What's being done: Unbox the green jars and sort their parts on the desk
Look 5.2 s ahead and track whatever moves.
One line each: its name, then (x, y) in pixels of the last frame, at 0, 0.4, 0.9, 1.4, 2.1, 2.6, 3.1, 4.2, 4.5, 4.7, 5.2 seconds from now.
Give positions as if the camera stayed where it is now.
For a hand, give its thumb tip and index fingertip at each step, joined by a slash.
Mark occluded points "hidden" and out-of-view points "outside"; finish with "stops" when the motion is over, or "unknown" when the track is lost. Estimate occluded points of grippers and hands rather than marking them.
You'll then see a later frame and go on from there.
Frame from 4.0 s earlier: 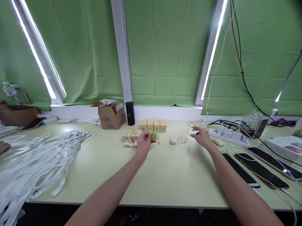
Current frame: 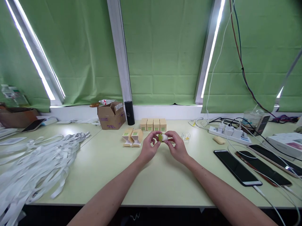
green jar lid: (160, 137) (164, 139) (162, 137) (164, 138) (161, 137) (160, 137) (161, 136) (160, 136) (156, 133) stops
white inner cap: (164, 137) (164, 135) hidden hidden (165, 139) (164, 140) (164, 140) (171, 133) (170, 134) (170, 135) (172, 130)
left hand: (161, 141)/(161, 134) (163, 139)/(163, 135) (157, 134)/(160, 140) (163, 142)/(166, 134) (163, 140)/(163, 134) (162, 142)/(164, 136) (161, 141)/(163, 136) (160, 139)/(158, 131) (157, 136)/(154, 129) stops
right hand: (166, 140)/(165, 135) (168, 136)/(167, 135) (164, 142)/(163, 135) (163, 140)/(166, 139) (166, 142)/(163, 135) (165, 143)/(160, 137) (165, 142)/(163, 137) (175, 131)/(171, 132) (170, 136)/(170, 131) (167, 139)/(167, 132) (174, 131)/(171, 128)

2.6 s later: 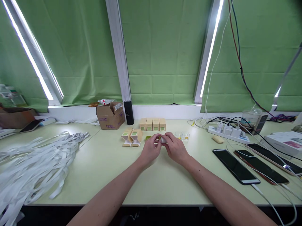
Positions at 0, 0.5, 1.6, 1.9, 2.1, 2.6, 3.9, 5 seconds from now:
green jar lid: (159, 137) (160, 136) (159, 135) (155, 133) (154, 132) (154, 133) (156, 133) (163, 136)
white inner cap: (163, 140) (164, 139) (170, 133) (170, 134) (169, 135) (171, 130) hidden hidden
left hand: (161, 141)/(163, 136) (161, 140)/(162, 135) (159, 139)/(157, 131) (156, 136)/(153, 129) (155, 135)/(152, 128) (155, 135)/(152, 128) (158, 138)/(154, 129) (160, 136)/(163, 146)
right hand: (164, 143)/(160, 137) (165, 141)/(162, 136) (174, 130)/(170, 132) (169, 136)/(169, 130) (167, 138)/(167, 131) (173, 131)/(170, 127) (170, 132)/(168, 131) (161, 141)/(165, 132)

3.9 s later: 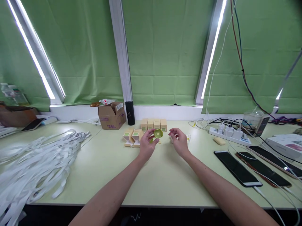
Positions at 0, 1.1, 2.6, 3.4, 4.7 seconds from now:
green jar lid: (158, 133) (165, 137) (164, 140) stops
left hand: (160, 138)/(155, 130) (162, 136)/(164, 147) (161, 138)/(160, 133) (163, 144)/(162, 135) (163, 142)/(164, 135)
right hand: (172, 133)/(170, 131) (163, 141)/(167, 132) (165, 144)/(161, 134) (168, 141)/(166, 135) (168, 139)/(166, 143)

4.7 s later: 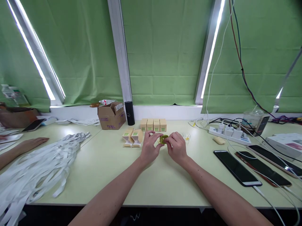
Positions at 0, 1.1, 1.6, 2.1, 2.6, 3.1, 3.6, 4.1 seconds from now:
green jar lid: (163, 139) (156, 132) (151, 131) (149, 130) (151, 132) (152, 132) (144, 135) (147, 137)
small yellow lid stem: hidden (167, 137) (168, 134) (160, 137) hidden hidden hidden hidden
left hand: (162, 142)/(164, 135) (155, 136)/(153, 128) (149, 129)/(151, 134) (149, 133)/(148, 134) (151, 136)/(150, 136) (151, 136)/(151, 135) (141, 138)/(142, 139) (143, 140)/(145, 142)
right hand: (168, 139)/(165, 143) (170, 137)/(167, 139) (169, 132)/(168, 134) (163, 137)/(161, 138) (165, 139)/(163, 140) (165, 142)/(162, 142) (156, 145)/(151, 145) (159, 143)/(154, 144)

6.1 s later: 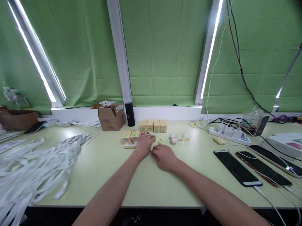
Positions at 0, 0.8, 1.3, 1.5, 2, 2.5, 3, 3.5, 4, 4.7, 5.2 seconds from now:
small tan jar box: (163, 126) (163, 126) (163, 126) (163, 127) (161, 127) (163, 144) (164, 149) (164, 148) (163, 139) (165, 141) (165, 142)
left hand: (149, 143)/(155, 140) (145, 134)/(146, 135) (149, 136)/(150, 138) (155, 142)/(157, 143) (153, 139)/(152, 131) (163, 149)/(161, 135) (160, 143)/(160, 138) (162, 154)/(163, 140) (164, 145)/(161, 134) (160, 145)/(166, 140) (161, 147)/(166, 139)
right hand: (155, 155)/(154, 157) (168, 132)/(164, 125) (168, 131)/(163, 126) (168, 131)/(163, 127) (163, 126)/(166, 120) (165, 144)/(169, 136) (170, 148)/(169, 137) (172, 144)/(170, 139) (170, 139)/(170, 137) (168, 145)/(168, 135) (169, 146)/(169, 134)

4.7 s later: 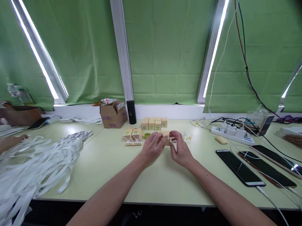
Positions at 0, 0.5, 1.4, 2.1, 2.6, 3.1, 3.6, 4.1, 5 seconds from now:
small tan jar box: (166, 139) (166, 140) (166, 140) (164, 138) (166, 141) (161, 135) (154, 130) (158, 133) (167, 134)
green-lidded clear jar: hidden hidden hidden hidden hidden (174, 136) (165, 152) stops
left hand: (162, 143)/(168, 138) (163, 145)/(167, 137) (165, 146)/(168, 133) (162, 144)/(166, 130) (165, 145)/(172, 134) (159, 139)/(162, 127) (154, 130)/(151, 124) (154, 132)/(157, 130) (165, 140)/(164, 129)
right hand: (170, 143)/(170, 133) (171, 144)/(171, 132) (177, 140)/(171, 136) (173, 138)/(169, 136) (170, 139)/(170, 142) (179, 132)/(179, 135) (167, 146)/(167, 148) (168, 141)/(166, 141) (171, 135)/(170, 135)

